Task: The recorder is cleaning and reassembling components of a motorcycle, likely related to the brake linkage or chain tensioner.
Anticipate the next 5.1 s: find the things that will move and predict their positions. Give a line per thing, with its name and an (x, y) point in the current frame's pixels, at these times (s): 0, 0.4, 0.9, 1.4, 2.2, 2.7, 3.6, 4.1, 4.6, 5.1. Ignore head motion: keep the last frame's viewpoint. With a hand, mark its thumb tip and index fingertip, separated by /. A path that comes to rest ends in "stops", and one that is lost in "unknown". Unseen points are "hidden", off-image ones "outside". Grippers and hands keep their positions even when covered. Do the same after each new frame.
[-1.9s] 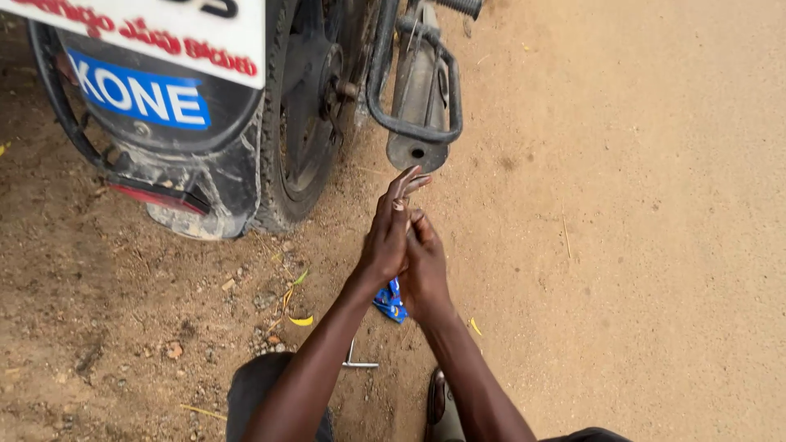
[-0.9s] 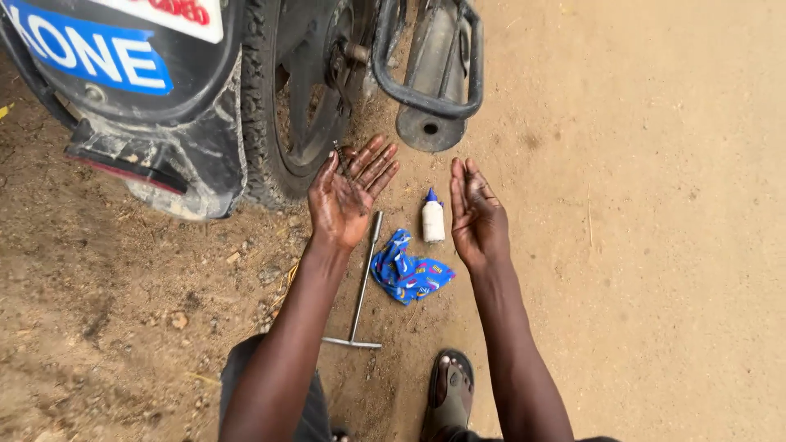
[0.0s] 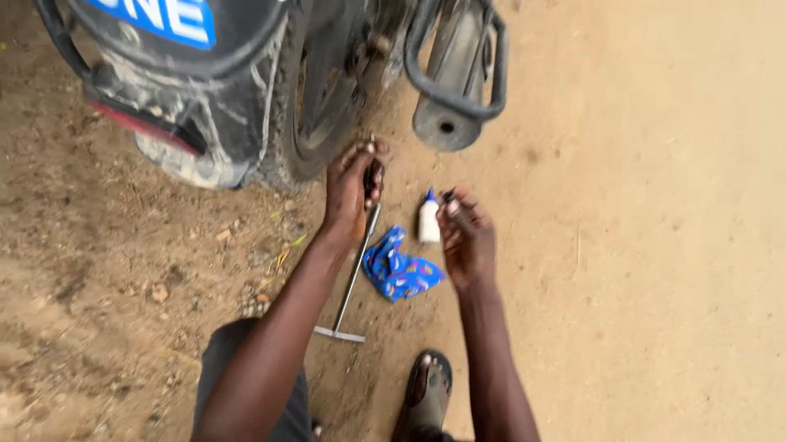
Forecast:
blue patterned cloth: (400, 268) (400, 268) (400, 268) (388, 277) (443, 232) (395, 220) (436, 200) (451, 211) (476, 232) (440, 224)
metal coil spring: (370, 173) (366, 167) (401, 196) (383, 192) (419, 176) hidden hidden hidden hidden hidden
small black bushing: (448, 196) (485, 200) (435, 203) hidden hidden (391, 296) stops
left hand: (370, 149)/(382, 154) (367, 145)/(378, 141) (402, 159)/(416, 167) (374, 165)/(383, 176) (425, 181)/(458, 169) (371, 163)/(420, 179) (342, 166)/(406, 154) (353, 161)/(424, 160) (431, 270)/(448, 239) (433, 298)/(438, 251)
right hand: (457, 202)/(455, 190) (496, 206)/(486, 200) (434, 210)/(441, 199) (399, 261)/(402, 257) (416, 220)/(429, 193) (406, 172)/(413, 165) (464, 192)/(466, 185) (481, 174)/(480, 167) (507, 194)/(502, 193) (444, 190)/(450, 176)

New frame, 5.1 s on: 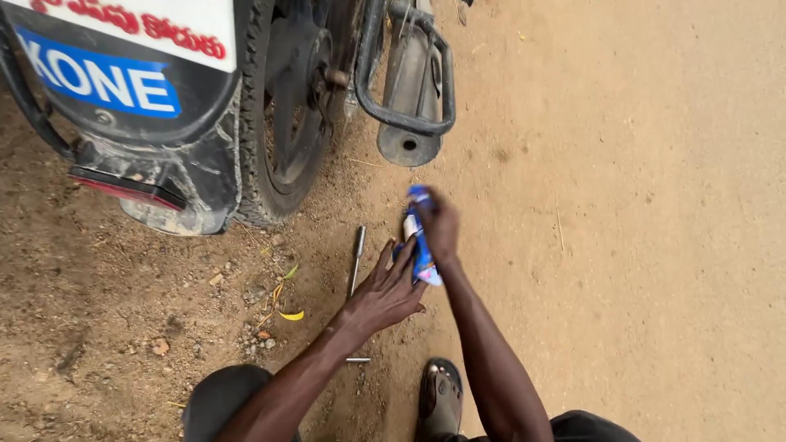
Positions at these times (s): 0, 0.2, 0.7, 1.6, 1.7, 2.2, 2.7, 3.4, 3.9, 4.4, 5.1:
blue patterned cloth: (421, 236) (439, 240) (437, 234) (397, 273) (401, 273) (405, 271) (419, 239) (456, 235) (392, 241) (386, 267) (412, 239)
metal coil spring: hidden (453, 196) (445, 185) hidden hidden hidden (396, 200) hidden hidden hidden hidden
left hand: (427, 308)/(423, 262) (418, 305)/(406, 282) (423, 320)/(413, 312) (384, 234)/(385, 205) (393, 236)/(401, 212) (390, 237)/(396, 200) (370, 233)/(415, 230) (385, 225)/(430, 236) (338, 203)/(417, 188) (352, 197)/(390, 176) (385, 235)/(412, 223)
right hand: (418, 203)/(421, 189) (447, 208)/(446, 203) (436, 196)/(436, 193) (394, 230)/(390, 228) (399, 231)/(392, 229) (414, 237)/(409, 239) (408, 214)/(408, 203) (493, 202)/(476, 197) (377, 225)/(375, 205) (369, 282)/(366, 278) (426, 196)/(425, 185)

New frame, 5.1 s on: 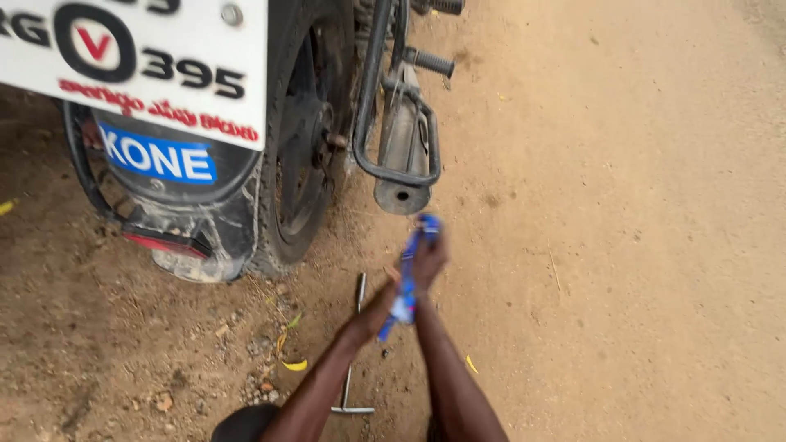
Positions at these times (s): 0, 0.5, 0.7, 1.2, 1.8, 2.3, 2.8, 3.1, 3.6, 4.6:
blue patterned cloth: (409, 273) (446, 291) (436, 292) (402, 279) (394, 308) (418, 294) (430, 277) (369, 284) (388, 288) (348, 272)
metal coil spring: hidden hidden (453, 241) (414, 251) hidden hidden hidden hidden hidden hidden
left hand: (383, 268)/(408, 257) (385, 260)/(426, 251) (398, 265)/(393, 242) (388, 251)/(379, 234) (379, 245)/(391, 248) (411, 284)/(402, 271) (391, 271)/(380, 263) (361, 252)/(388, 247) (362, 249)/(389, 244) (315, 274)/(322, 265)
right hand: (421, 231)/(420, 220) (459, 239)/(445, 242) (443, 243)/(434, 251) (404, 279)/(388, 263) (404, 279)/(383, 275) (425, 281)/(409, 268) (440, 266)/(418, 252) (408, 272)/(391, 252) (400, 272)/(389, 241) (355, 247)/(360, 249)

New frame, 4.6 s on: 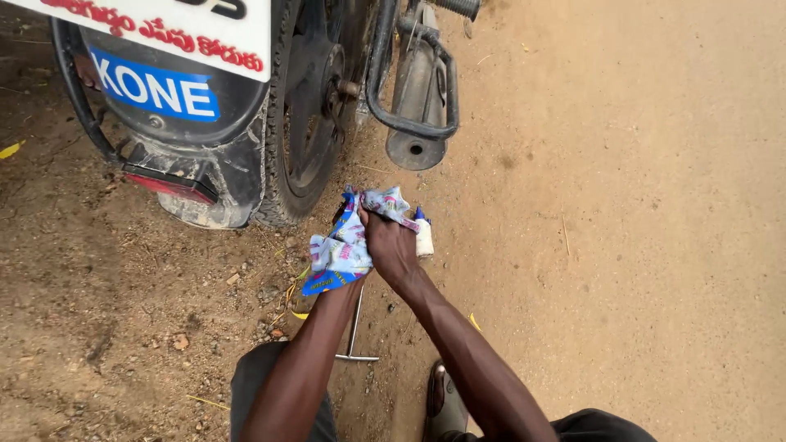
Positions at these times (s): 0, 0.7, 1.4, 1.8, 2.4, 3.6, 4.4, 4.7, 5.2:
blue patterned cloth: (354, 239) (347, 244) (377, 236) (408, 228) (407, 242) (387, 223) (390, 266) (376, 255) (415, 237)
left hand: (320, 241)/(328, 232) (366, 203)/(360, 194) (358, 203)/(362, 200) (421, 233)/(422, 223) (382, 212)/(386, 216) (384, 230)/(390, 222) (381, 228)/(398, 237) (360, 224)/(374, 223) (419, 250)/(422, 241)
right hand: (361, 214)/(365, 217) (418, 266)/(375, 251) (427, 253)/(396, 233) (434, 253)/(439, 251) (443, 212)/(455, 173) (380, 255)/(381, 227) (418, 242)/(380, 227) (386, 279)/(362, 258) (442, 242)/(416, 223)

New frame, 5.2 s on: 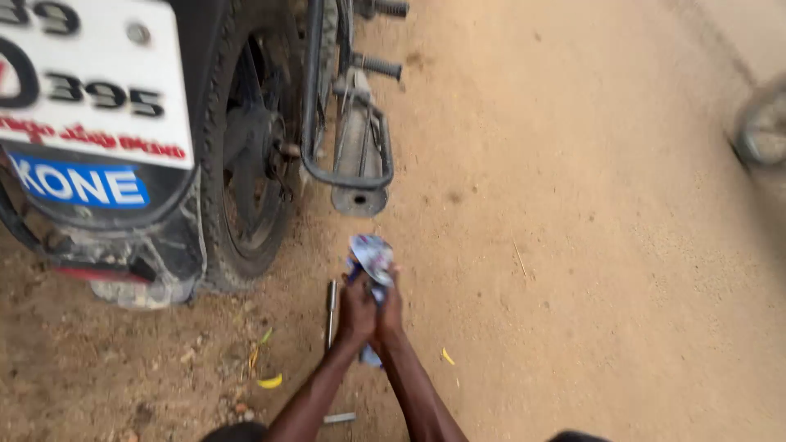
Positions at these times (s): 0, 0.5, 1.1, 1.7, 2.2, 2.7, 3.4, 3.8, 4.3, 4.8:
blue patterned cloth: (371, 268) (340, 277) (383, 297) (368, 286) (358, 279) (389, 266) (378, 275) (392, 278) (375, 284) (375, 287)
metal coil spring: hidden (311, 259) hidden hidden hidden hidden (345, 287) (347, 284) (348, 283) (352, 275)
left hand: (378, 279)/(380, 270) (322, 247)/(333, 238) (386, 277)/(399, 266) (357, 259)/(382, 239) (393, 298)/(415, 276) (392, 286)/(401, 264) (341, 256)/(360, 236) (354, 257)/(363, 238) (360, 274)/(360, 260) (366, 278)/(351, 261)
right hand: (396, 269)/(371, 253) (379, 292)/(362, 281) (398, 252)/(394, 223) (466, 225)/(395, 179) (413, 280)/(388, 254) (414, 253)/(395, 246) (406, 269)/(380, 259) (416, 264)/(400, 262) (377, 269)/(369, 262) (370, 278)/(368, 273)

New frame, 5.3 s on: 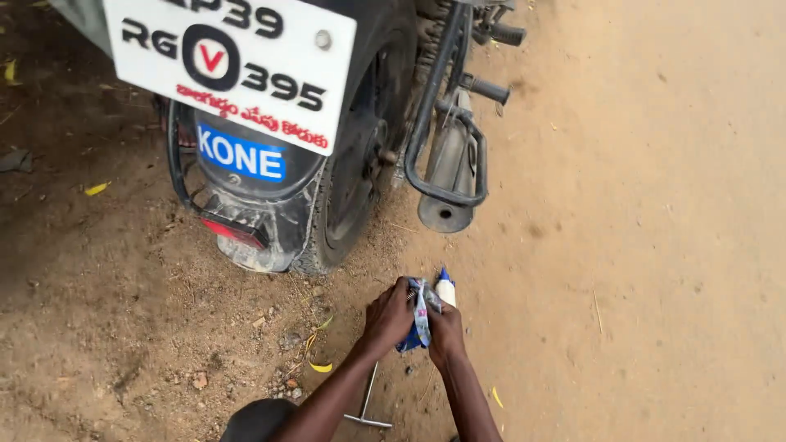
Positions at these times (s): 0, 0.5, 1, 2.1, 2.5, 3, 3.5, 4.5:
blue patterned cloth: (420, 313) (425, 303) (417, 294) (439, 281) (424, 287) (424, 324) (450, 315) (457, 284)
metal coil spring: (410, 289) (408, 289) (390, 287) (374, 277) (383, 282) (387, 282) (374, 265) (433, 287)
left hand: (415, 293)/(402, 278) (415, 290)/(413, 284) (403, 284)/(405, 280) (396, 269)/(405, 272) (405, 282)/(405, 275) (405, 276)/(418, 272) (397, 259)/(397, 250) (437, 299)/(440, 272)
right hand: (423, 301)/(416, 292) (430, 296)/(425, 287) (416, 292)/(417, 280) (469, 273)/(450, 261) (422, 279)/(413, 280) (439, 302)/(430, 298) (457, 307)/(451, 308) (445, 278)/(443, 269)

